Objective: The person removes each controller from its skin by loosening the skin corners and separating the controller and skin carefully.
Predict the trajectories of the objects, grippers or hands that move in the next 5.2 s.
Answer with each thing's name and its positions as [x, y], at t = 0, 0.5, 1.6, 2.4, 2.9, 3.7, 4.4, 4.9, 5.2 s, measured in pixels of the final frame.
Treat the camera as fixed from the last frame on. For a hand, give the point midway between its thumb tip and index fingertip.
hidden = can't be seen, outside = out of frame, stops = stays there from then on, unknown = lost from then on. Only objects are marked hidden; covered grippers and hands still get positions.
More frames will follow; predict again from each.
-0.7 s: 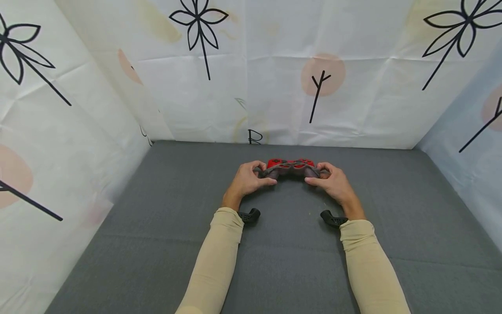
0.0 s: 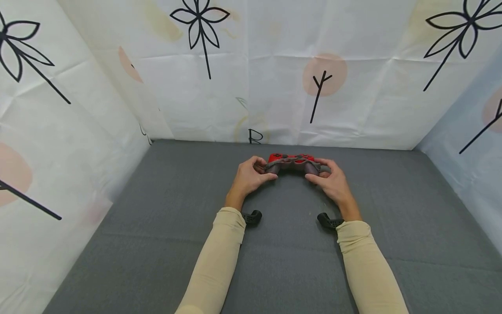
right hand: [312, 167] [310, 168] [310, 178] [309, 174] [309, 173] [308, 173] [307, 177] stops

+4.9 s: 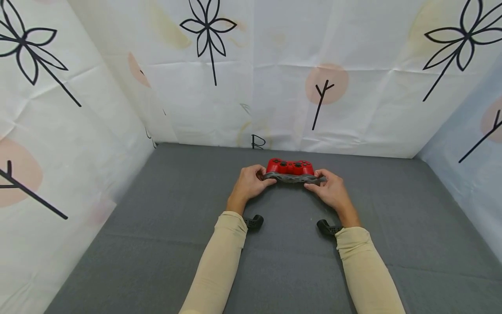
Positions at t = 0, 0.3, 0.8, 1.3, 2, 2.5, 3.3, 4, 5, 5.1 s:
gray silicone controller skin: [293, 179] [292, 178] [292, 177] [292, 178] [290, 179] [288, 180] [288, 181] [288, 181] [292, 168] [292, 167]
left hand: [269, 180] [270, 180] [270, 179] [270, 179] [273, 180] [273, 178] [271, 177] [269, 177] [281, 164] [280, 161]
right hand: [309, 182] [310, 182] [310, 182] [310, 183] [304, 185] [301, 188] [300, 188] [299, 186] [304, 165] [306, 163]

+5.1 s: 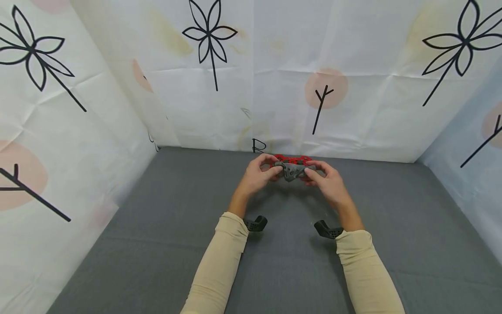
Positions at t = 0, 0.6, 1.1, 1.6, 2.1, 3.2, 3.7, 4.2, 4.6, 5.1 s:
left hand: [279, 165] [273, 159] [276, 162] [278, 158] [281, 160] [264, 154] [269, 157] [269, 153] [270, 154] [269, 158]
right hand: [305, 166] [313, 162] [312, 166] [312, 164] [312, 158] [314, 167] [313, 167] [316, 164] [320, 164] [313, 161]

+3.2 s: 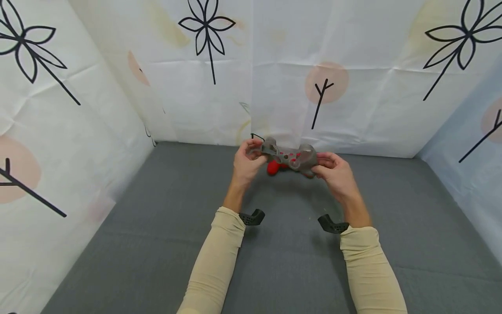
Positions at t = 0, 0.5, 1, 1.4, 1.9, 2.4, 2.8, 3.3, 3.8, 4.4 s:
gray silicone controller skin: [290, 159] [291, 160] [294, 160] [296, 159] [292, 162] [293, 170] [294, 171] [293, 173] [291, 189] [292, 191]
left hand: [263, 149] [267, 153] [268, 148] [269, 150] [267, 153] [273, 159] [275, 161] [272, 167] [271, 181] [273, 184]
right hand: [313, 162] [312, 162] [315, 160] [319, 159] [312, 156] [311, 160] [314, 161] [315, 167] [314, 185] [314, 189]

